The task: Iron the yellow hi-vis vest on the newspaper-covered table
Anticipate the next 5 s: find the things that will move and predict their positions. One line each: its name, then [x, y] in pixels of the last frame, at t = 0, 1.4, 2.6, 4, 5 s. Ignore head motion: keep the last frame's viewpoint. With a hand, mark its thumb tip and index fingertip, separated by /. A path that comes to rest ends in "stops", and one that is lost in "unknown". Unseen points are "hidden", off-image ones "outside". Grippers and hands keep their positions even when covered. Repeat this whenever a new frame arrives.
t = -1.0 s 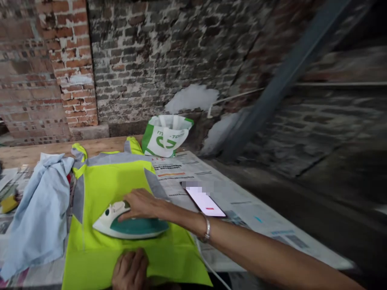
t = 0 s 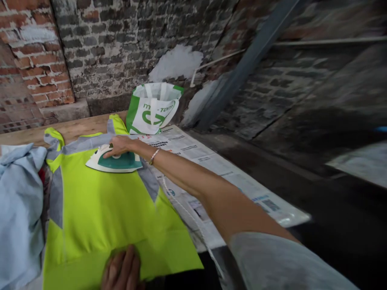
white and teal steam iron: [115, 161] [114, 160] [93, 165] [114, 157] [98, 168]
right hand: [103, 159]/[112, 151] [103, 158]/[112, 150] [78, 160]/[89, 152] [102, 155]/[110, 147] [82, 162]/[93, 154]

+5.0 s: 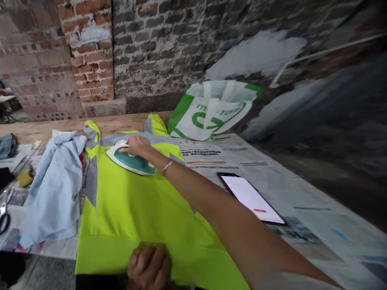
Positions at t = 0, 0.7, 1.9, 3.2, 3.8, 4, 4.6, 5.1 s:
white and teal steam iron: [131, 160] [145, 208] [151, 156] [148, 163] [144, 176] [141, 159] [145, 188] [133, 176]
right hand: [118, 150]/[129, 145] [131, 205]/[142, 195] [140, 152]/[149, 148] [136, 157]/[146, 153] [130, 170]/[141, 164] [128, 153]/[138, 149] [133, 184]/[143, 177] [117, 166]/[129, 160]

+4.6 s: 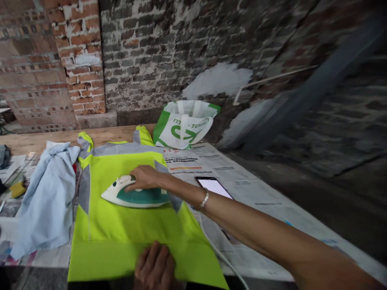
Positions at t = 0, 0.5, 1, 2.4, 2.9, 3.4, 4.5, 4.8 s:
white and teal steam iron: [135, 193] [125, 183] [119, 166] [139, 213] [142, 215] [139, 186] [138, 160] [141, 184]
right hand: [125, 190]/[133, 184] [110, 174]/[121, 169] [107, 160]/[116, 153] [123, 212]/[133, 196] [124, 211]/[133, 197] [127, 174]/[136, 170] [127, 156]/[134, 151] [132, 182]/[139, 175]

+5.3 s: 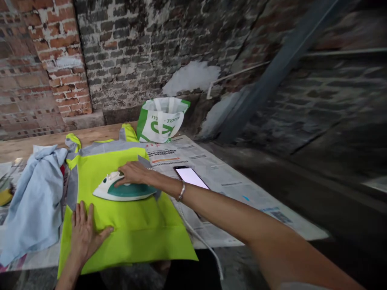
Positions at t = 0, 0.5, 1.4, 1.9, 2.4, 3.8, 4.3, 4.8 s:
white and teal steam iron: [125, 188] [122, 153] [125, 198] [111, 162] [121, 156] [126, 206] [110, 189] [111, 170]
left hand: [109, 227]/[90, 205] [110, 231]/[94, 203] [109, 241]/[81, 219] [85, 178]/[84, 171] [83, 170]/[83, 165] [87, 182]/[84, 178] [85, 184]/[83, 178] [88, 185]/[82, 179]
right hand: [114, 186]/[122, 178] [113, 152]/[120, 147] [111, 193]/[119, 186] [100, 154]/[109, 151] [111, 154]/[118, 149] [113, 198]/[122, 191] [97, 175]/[106, 175] [98, 156]/[104, 157]

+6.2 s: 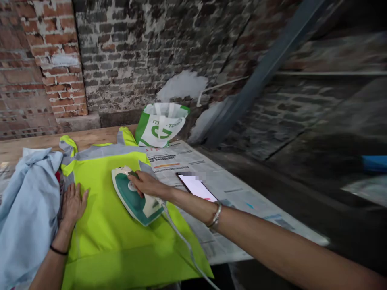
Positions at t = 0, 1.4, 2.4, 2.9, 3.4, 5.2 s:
white and teal steam iron: [137, 196] [100, 178] [130, 168] [140, 196] [126, 182] [122, 212]
left hand: [86, 192]/[78, 184] [84, 191]/[77, 185] [84, 189]/[78, 183] [83, 190]/[77, 184] [83, 192]/[78, 185] [79, 184]/[80, 184]
right hand: [127, 173]/[130, 183] [90, 169]/[99, 174] [123, 160]/[128, 165] [130, 182]/[137, 188] [118, 173]/[123, 176] [122, 214]/[124, 206]

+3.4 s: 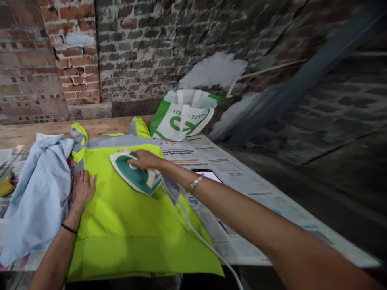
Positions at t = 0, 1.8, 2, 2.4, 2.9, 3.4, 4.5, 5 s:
white and teal steam iron: [136, 173] [131, 202] [137, 218] [131, 216] [143, 195] [134, 217] [133, 183] [139, 202]
left hand: [92, 179]/[86, 172] [87, 171]/[89, 171] [92, 176]/[89, 171] [85, 170]/[85, 171] [95, 208]/[87, 189] [100, 241]/[84, 203] [92, 233]/[80, 200] [153, 264]/[164, 242]
right hand: [128, 163]/[133, 167] [131, 203]/[133, 196] [143, 222]/[141, 213] [133, 212]/[133, 208] [138, 193]/[137, 190] [135, 212]/[132, 208] [132, 180]/[131, 178] [136, 194]/[131, 187]

